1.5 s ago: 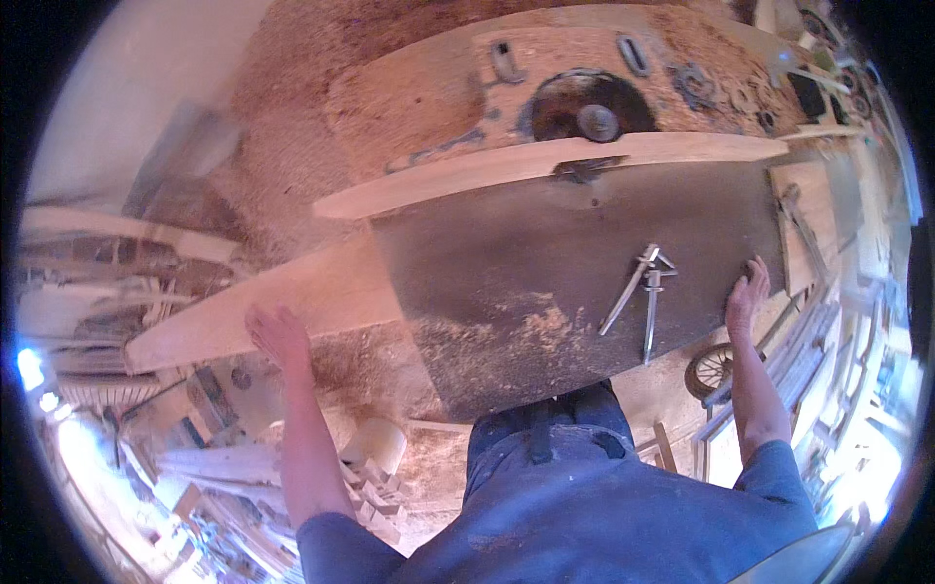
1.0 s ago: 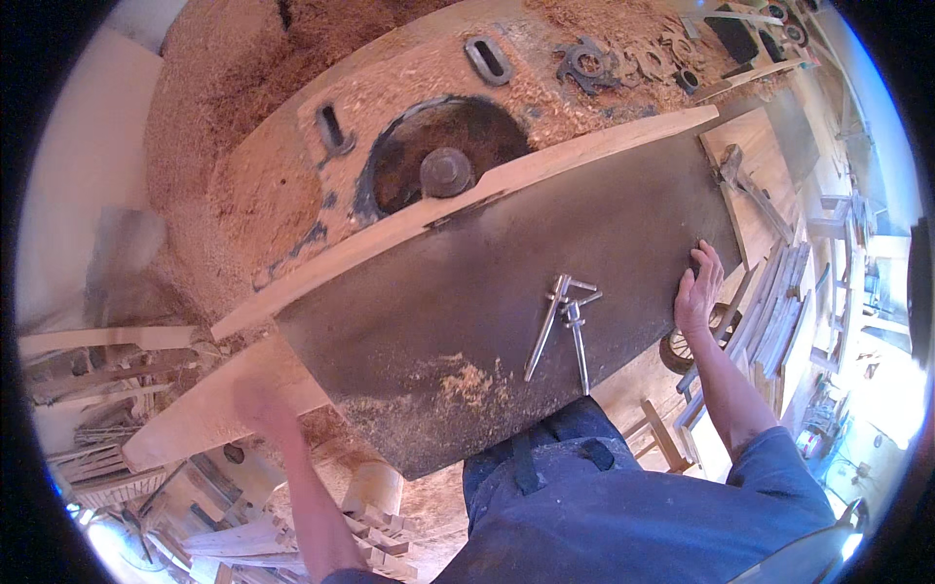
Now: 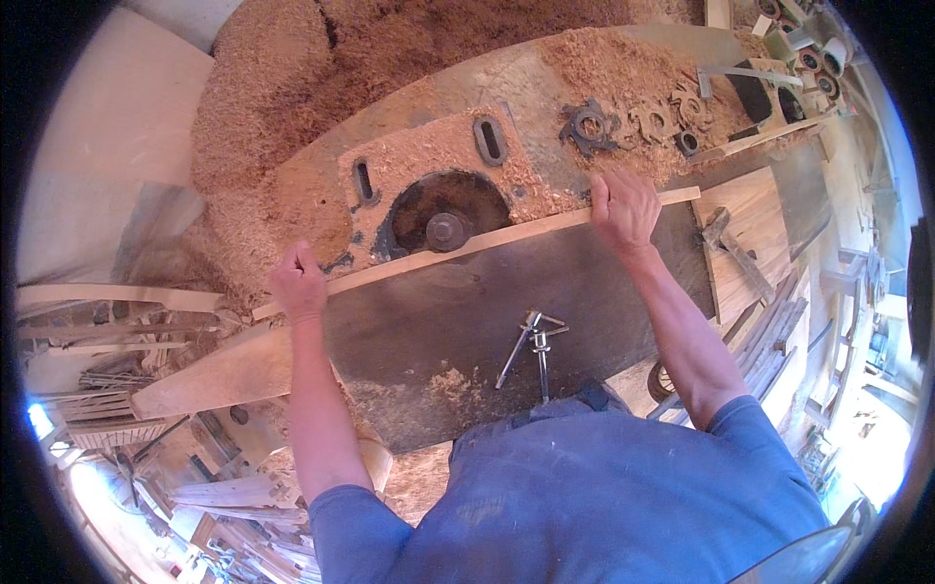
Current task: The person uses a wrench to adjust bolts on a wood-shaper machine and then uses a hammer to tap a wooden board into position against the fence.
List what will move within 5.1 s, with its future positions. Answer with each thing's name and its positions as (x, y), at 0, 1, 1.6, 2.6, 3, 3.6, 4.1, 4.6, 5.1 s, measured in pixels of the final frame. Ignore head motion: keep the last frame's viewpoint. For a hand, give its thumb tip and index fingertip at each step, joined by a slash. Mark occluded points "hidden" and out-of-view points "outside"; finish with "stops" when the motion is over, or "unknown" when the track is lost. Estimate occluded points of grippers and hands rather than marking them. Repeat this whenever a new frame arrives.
steel bolt with sliding handle: (542, 359) (542, 359) (541, 348) (551, 110) (528, 103) (514, 111) (512, 108) (517, 116) (519, 123)
wooden fence with slotted metal base: (467, 245) (470, 241) (466, 211) (471, 238) (471, 241) (465, 245) stops
left hand: (303, 243)/(309, 255) (308, 251)/(312, 266) (318, 233)/(315, 235) (325, 229)/(318, 235) (321, 229)/(318, 235) (321, 234)/(320, 238) stops
right hand: (596, 176)/(606, 191) (602, 173)/(608, 180) (542, 360)/(562, 321) (543, 95)/(551, 94) (515, 85)/(520, 82) (504, 128)/(521, 119) (506, 132)/(514, 126) (500, 134)/(491, 120) (584, 174)/(594, 179)

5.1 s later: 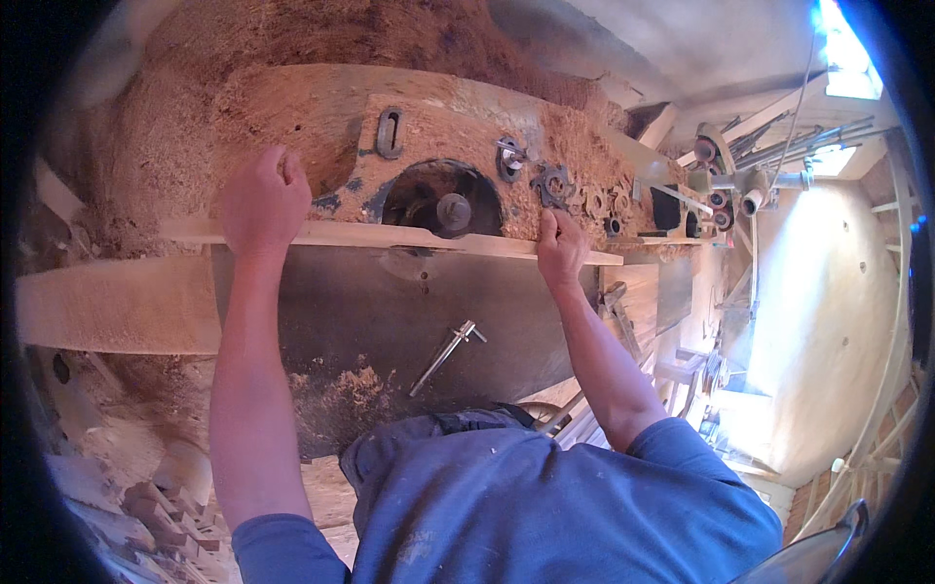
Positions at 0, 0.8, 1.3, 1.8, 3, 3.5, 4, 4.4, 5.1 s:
steel bolt with sliding handle: (510, 155) (485, 109) (453, 57) (388, 75) (356, 284) (358, 347) (366, 152) (347, 85) (356, 113)
wooden fence with slotted metal base: (431, 239) (478, 242) (452, 238) (474, 242) stops
round metal washer: (510, 165) (510, 165) (510, 165) (510, 165) (482, 326) hidden hidden hidden hidden
left hand: (292, 156)/(280, 154) (511, 153)/(489, 145) (518, 9)/(459, 11) (438, 18)/(375, 39) (346, 199)/(319, 256) (411, 356)/(378, 318) (377, 134)/(368, 111) (379, 56)/(373, 45) (373, 114)/(360, 106)
right hand: (546, 217)/(547, 225) (531, 214)/(529, 225) (528, 214)/(525, 222) (512, 197)/(519, 184) (441, 337)/(433, 305) (387, 376)/(396, 350) (489, 343)/(507, 327) (496, 365)/(506, 351) (499, 366)/(508, 352)

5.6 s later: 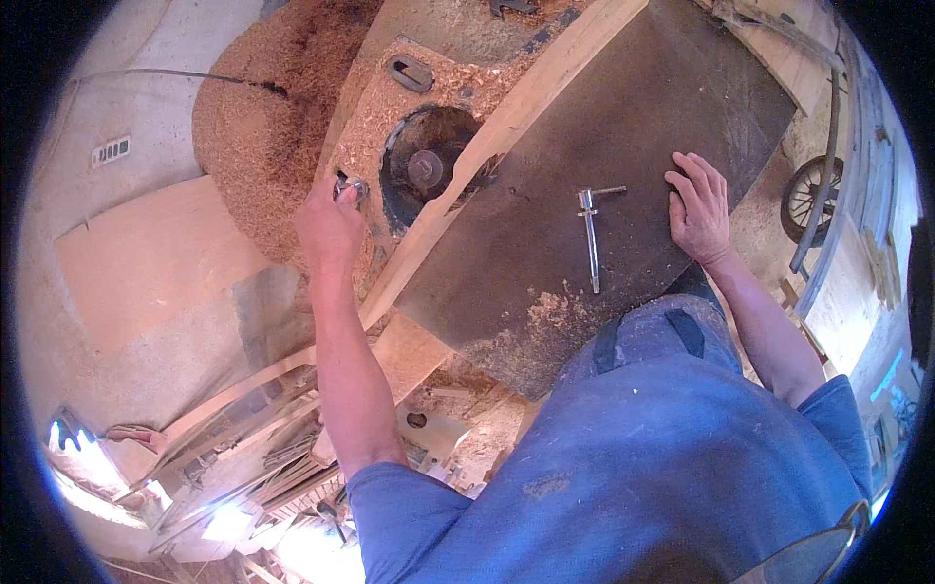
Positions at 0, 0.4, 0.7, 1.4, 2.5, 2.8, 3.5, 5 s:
steel bolt with sliding handle: (349, 188) (352, 186) (347, 195) (352, 209) (343, 193) (344, 196) (342, 192) (348, 200)
left hand: (348, 192)/(339, 181) (352, 196)/(337, 175) (351, 240)/(344, 238) (359, 261)/(364, 268) (349, 188)/(341, 189) (351, 192)/(344, 191) (347, 188)/(340, 184) (341, 226)/(342, 223)

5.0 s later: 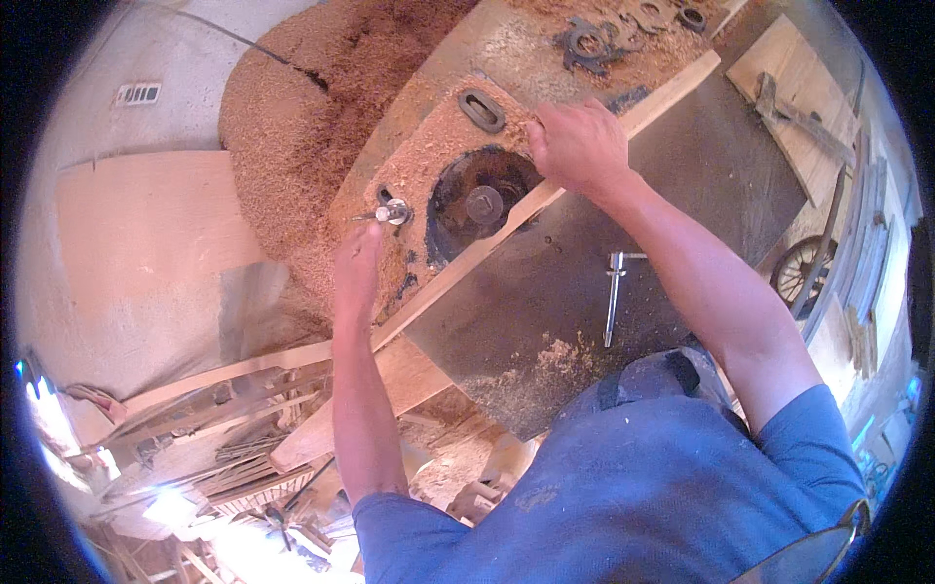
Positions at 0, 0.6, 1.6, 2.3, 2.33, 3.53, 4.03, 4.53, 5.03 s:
steel bolt with sliding handle: (614, 293) (614, 293) (651, 253) (482, 79) (479, 77) (506, 80) (499, 84) (496, 93) (505, 88)
wooden fence with slotted metal base: (519, 215) (519, 203) (521, 213) (502, 231) (501, 233) (482, 245) stops
left hand: (371, 237)/(370, 234) (349, 258)/(343, 241) (396, 254)/(394, 250) (397, 255)/(394, 249) (395, 256)/(393, 249) (388, 259)/(382, 255) stops
right hand: (535, 127)/(549, 128) (535, 126)/(551, 122) (693, 237)/(691, 228) (504, 43)/(497, 48) (500, 41)/(493, 47) (527, 83)/(526, 65) (528, 69)/(518, 65) (519, 83)/(511, 72) (526, 82)/(528, 74)

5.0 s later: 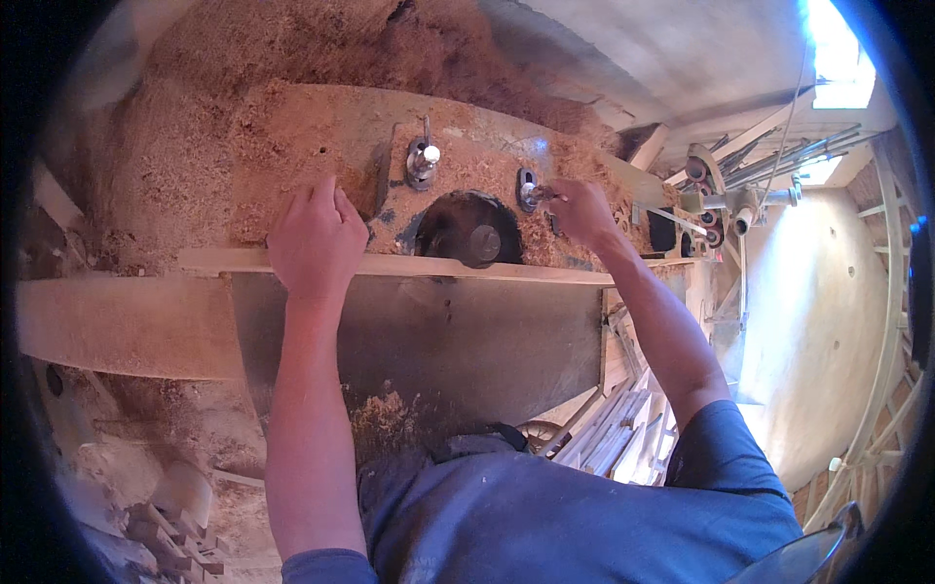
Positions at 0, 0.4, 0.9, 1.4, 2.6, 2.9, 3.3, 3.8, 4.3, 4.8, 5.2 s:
steel bolt with sliding handle: (542, 193) (538, 173) (533, 174) (532, 185) (526, 183) (530, 181) (523, 183) (515, 190) (534, 186) (516, 166) (538, 178)
wooden fence with slotted metal base: (454, 267) (455, 267) (459, 268) (454, 269) (460, 268) (458, 271) (462, 270) (457, 269) (458, 271) (459, 270) (485, 270)
right hand: (549, 202)/(550, 199) (531, 176)/(535, 154) (539, 167)/(543, 169) (546, 212)/(557, 220) (540, 171)/(535, 170) (523, 217)/(530, 224) (525, 185)/(499, 168) (522, 190)/(505, 165) (536, 192)/(556, 213) (508, 191)/(502, 183) (576, 194)/(576, 179)

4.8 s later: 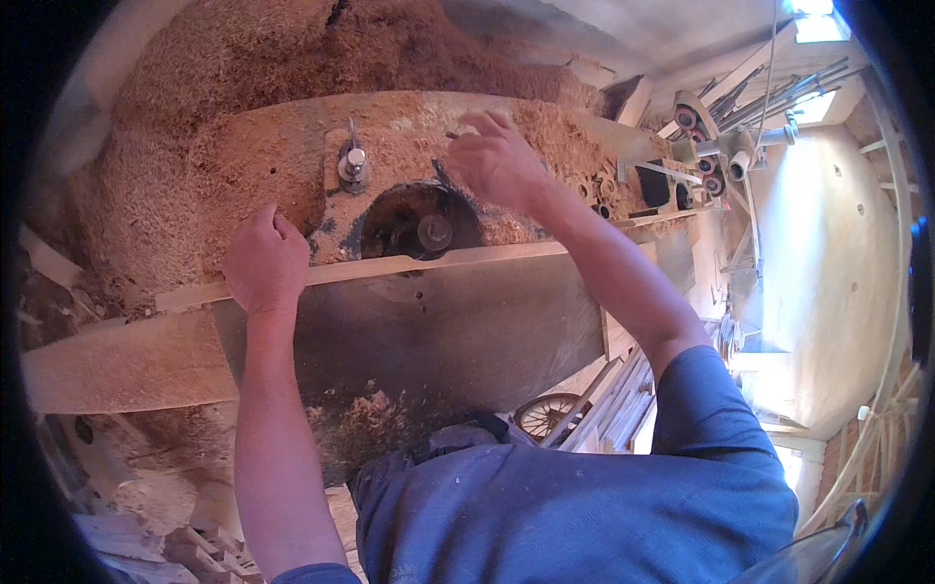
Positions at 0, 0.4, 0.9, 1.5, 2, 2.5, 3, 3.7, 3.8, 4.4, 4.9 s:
steel bolt with sliding handle: (354, 161) (354, 161) (336, 139) (303, 157) (338, 147) (357, 165) stops
steel bolt with sliding handle: (462, 146) (487, 154) stops
wooden fence with slotted metal base: (418, 263) (447, 258) stops
left hand: (277, 217)/(270, 207) (278, 216)/(269, 205) (353, 159)/(333, 161) (236, 177)/(241, 153) (329, 158)/(334, 152) (288, 238)/(289, 215) (308, 241)/(302, 228) (481, 196)/(469, 212) stops
right hand: (459, 172)/(452, 166) (536, 162)/(533, 146) (535, 332)/(554, 317) (531, 330)/(552, 315) (531, 329)/(553, 315) (532, 333)/(553, 317) (540, 341)/(559, 322) stops

